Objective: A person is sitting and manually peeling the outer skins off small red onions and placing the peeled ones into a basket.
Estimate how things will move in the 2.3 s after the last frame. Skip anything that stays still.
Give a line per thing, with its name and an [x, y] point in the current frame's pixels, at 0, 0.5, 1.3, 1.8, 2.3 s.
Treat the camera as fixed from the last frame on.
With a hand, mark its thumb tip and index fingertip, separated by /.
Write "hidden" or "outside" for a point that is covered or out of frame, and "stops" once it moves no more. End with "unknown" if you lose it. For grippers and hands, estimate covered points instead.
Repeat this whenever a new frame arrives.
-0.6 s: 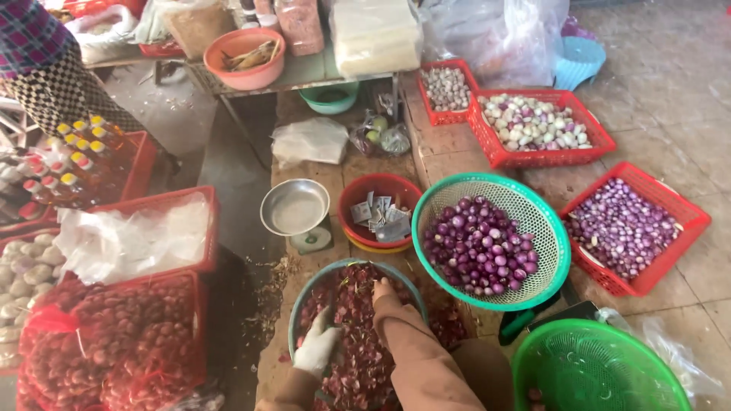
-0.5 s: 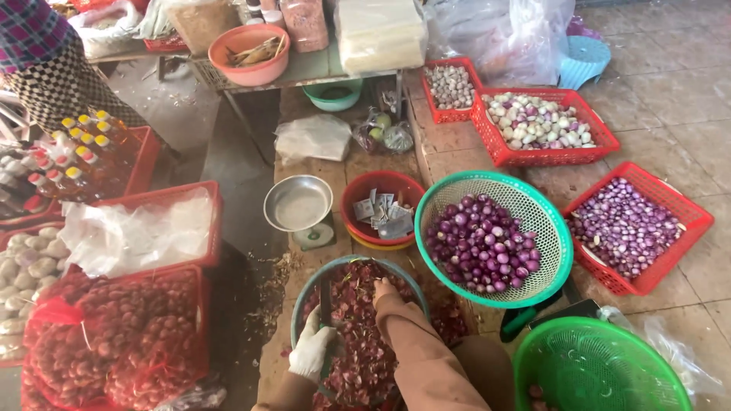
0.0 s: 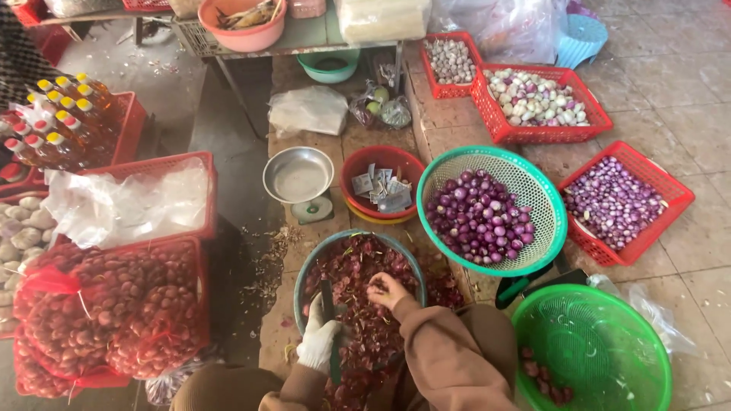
knife with green handle: [331, 325] [364, 339] [361, 326] [343, 340] [359, 343]
small red onion: [375, 290] [381, 306] [384, 317] [379, 311] [379, 308]
left hand: [340, 324]/[329, 291] [372, 323]/[370, 291] [379, 335]/[379, 309] [355, 318]/[343, 285] [372, 333]/[368, 295]
right hand: [370, 295]/[369, 287] [386, 299]/[380, 291] [381, 314]/[374, 306] [385, 310]/[374, 300] [384, 308]/[383, 298]

